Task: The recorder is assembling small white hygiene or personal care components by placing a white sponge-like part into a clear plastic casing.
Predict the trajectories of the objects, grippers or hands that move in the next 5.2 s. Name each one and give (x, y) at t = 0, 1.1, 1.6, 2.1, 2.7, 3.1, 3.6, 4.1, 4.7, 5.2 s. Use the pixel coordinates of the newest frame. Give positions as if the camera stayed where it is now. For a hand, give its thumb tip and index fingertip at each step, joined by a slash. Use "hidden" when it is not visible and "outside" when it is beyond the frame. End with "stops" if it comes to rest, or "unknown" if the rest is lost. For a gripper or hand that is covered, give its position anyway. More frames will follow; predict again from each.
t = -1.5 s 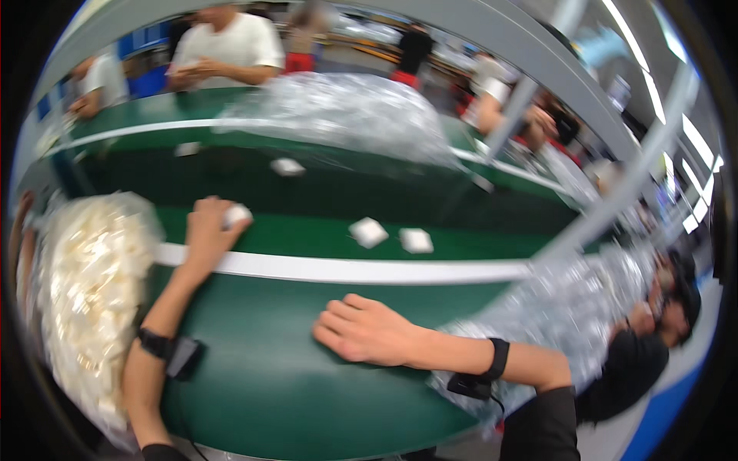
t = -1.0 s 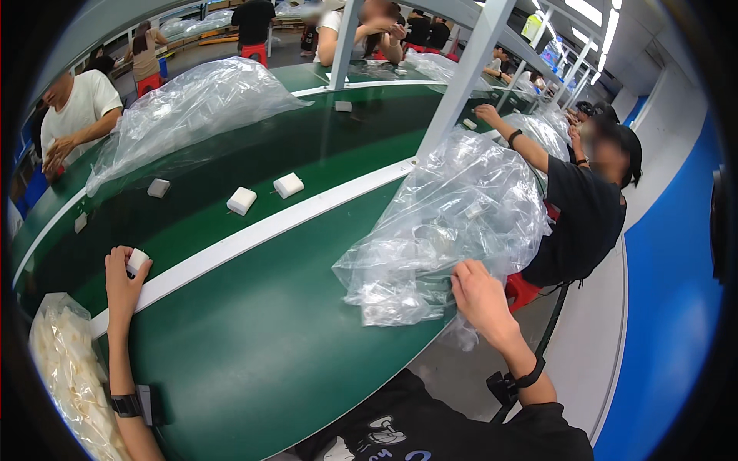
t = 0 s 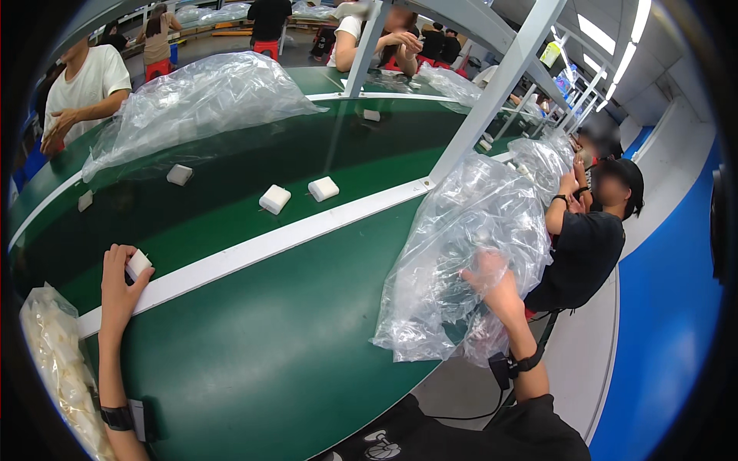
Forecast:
white sponge-like part with grey cap: (138, 265) (146, 258) (163, 236) (169, 239) (167, 244) (168, 249) (171, 253) (177, 229) (186, 236) (181, 233)
clear plastic casing: hidden (180, 258) (193, 237) (193, 229) (189, 235) (188, 236) (191, 236) (195, 221) (190, 234) (186, 230)
left hand: (144, 272)/(132, 257) (158, 270)/(145, 236) (160, 233)/(166, 222) (168, 240)/(170, 227) (173, 245)/(167, 233) (171, 245)/(167, 237) (173, 251)/(171, 245) (163, 242)/(161, 234) (178, 253)/(171, 242) (179, 253)/(167, 229)
right hand: (470, 270)/(482, 262) (174, 247)/(170, 249) (192, 237)/(185, 221) (194, 227)/(180, 216) (192, 236)/(175, 223) (192, 241)/(176, 226) (190, 244)/(179, 227) (193, 228)/(187, 209) (190, 239)/(181, 221) (191, 248)/(178, 226)

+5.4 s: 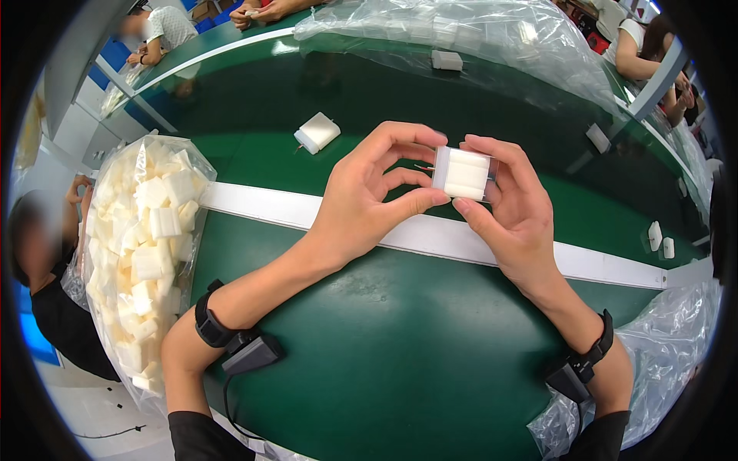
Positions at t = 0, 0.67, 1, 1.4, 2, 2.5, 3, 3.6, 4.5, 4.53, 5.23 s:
white sponge-like part with grey cap: (462, 173) (464, 175) (466, 182) (470, 187) (469, 186) (468, 184) (469, 193) (465, 207) (455, 206) (459, 207) (457, 184)
clear plastic casing: (472, 175) (473, 177) (474, 183) (480, 187) (477, 188) (476, 184) (477, 194) (472, 207) (456, 201) (460, 203) (460, 179)
left hand: (441, 196)/(440, 142) (442, 193)/(447, 152) (432, 190)/(443, 161) (436, 200)/(449, 181) (448, 202)/(450, 178) (436, 187)/(441, 163) (437, 196)/(450, 174) (435, 209)/(437, 197) (443, 245)/(447, 182) (445, 246)/(448, 183) (434, 222)/(449, 138)
right hand: (460, 204)/(467, 146) (466, 200)/(470, 152) (470, 198)/(468, 162) (474, 198)/(469, 171) (480, 194)/(471, 166) (469, 195)/(471, 162) (468, 202)/(469, 178) (465, 210)/(464, 192) (462, 241)/(465, 176) (462, 241)/(467, 178) (460, 225)/(474, 153)

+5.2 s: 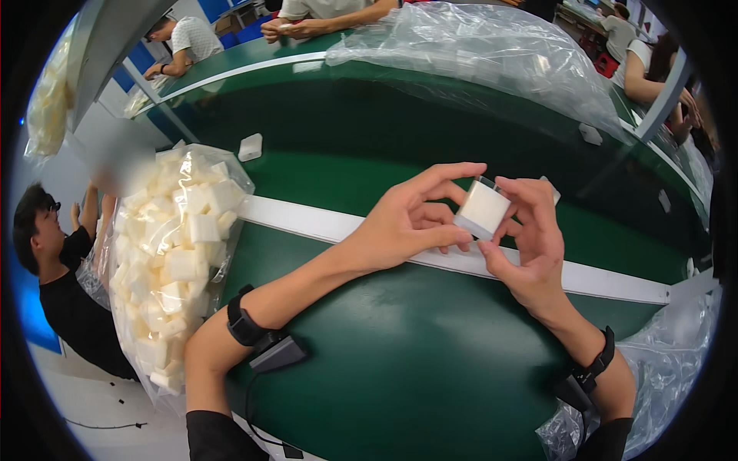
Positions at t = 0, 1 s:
white sponge-like part with grey cap: (483, 210) (462, 217)
clear plastic casing: (485, 205) (464, 213)
left hand: (463, 242)/(477, 169) (460, 255)/(467, 184)
right hand: (483, 246)/(499, 183) (466, 248)/(474, 186)

